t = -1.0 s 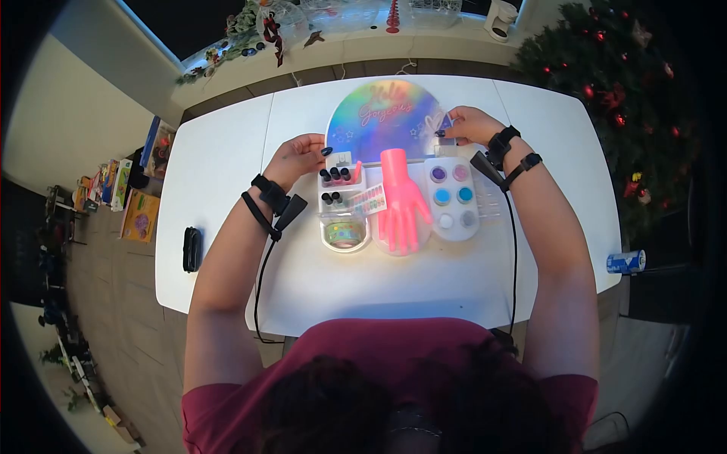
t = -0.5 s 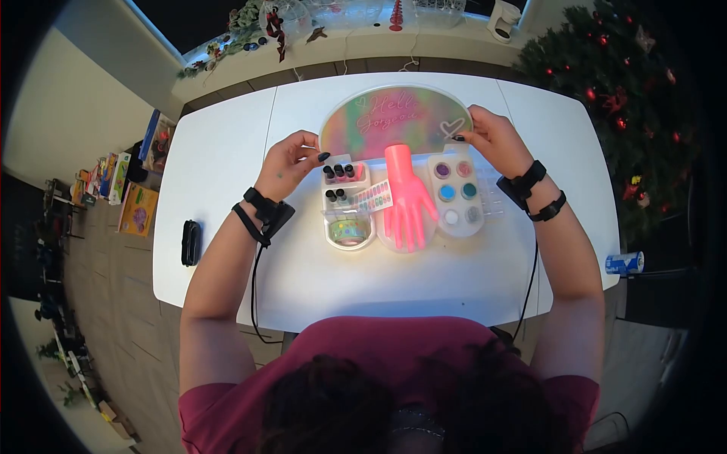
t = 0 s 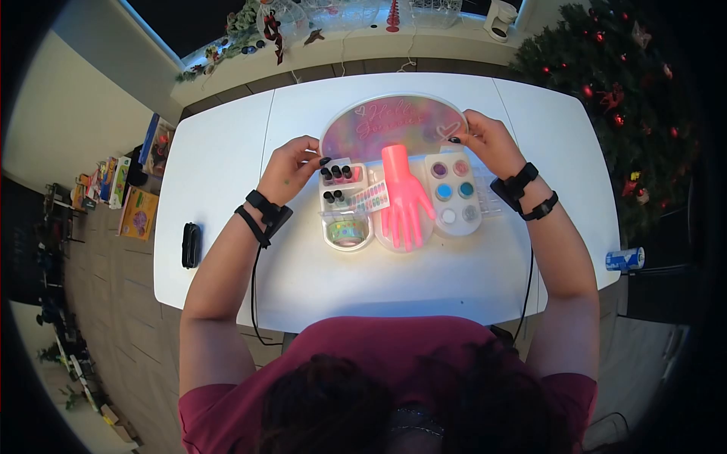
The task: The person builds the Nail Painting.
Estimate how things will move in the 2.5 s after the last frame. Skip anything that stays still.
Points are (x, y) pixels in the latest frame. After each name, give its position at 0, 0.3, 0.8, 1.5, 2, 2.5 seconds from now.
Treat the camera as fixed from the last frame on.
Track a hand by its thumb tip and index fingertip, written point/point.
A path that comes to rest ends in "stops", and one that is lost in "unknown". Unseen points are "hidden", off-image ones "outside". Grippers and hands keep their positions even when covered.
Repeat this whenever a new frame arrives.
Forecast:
holographic semicircular backboard: (393, 127) (393, 131) (393, 139) (392, 137) (393, 150) (392, 126)
left hand: (320, 157)/(322, 149) (322, 163)/(328, 157) (317, 168)/(318, 167) (320, 166)/(322, 159) (329, 183)/(324, 181) (318, 153)/(321, 143)
right hand: (456, 135)/(454, 127) (453, 143)/(448, 134) (456, 148)/(452, 143) (454, 145)/(451, 137) (452, 152)/(449, 146) (450, 141)/(446, 134)

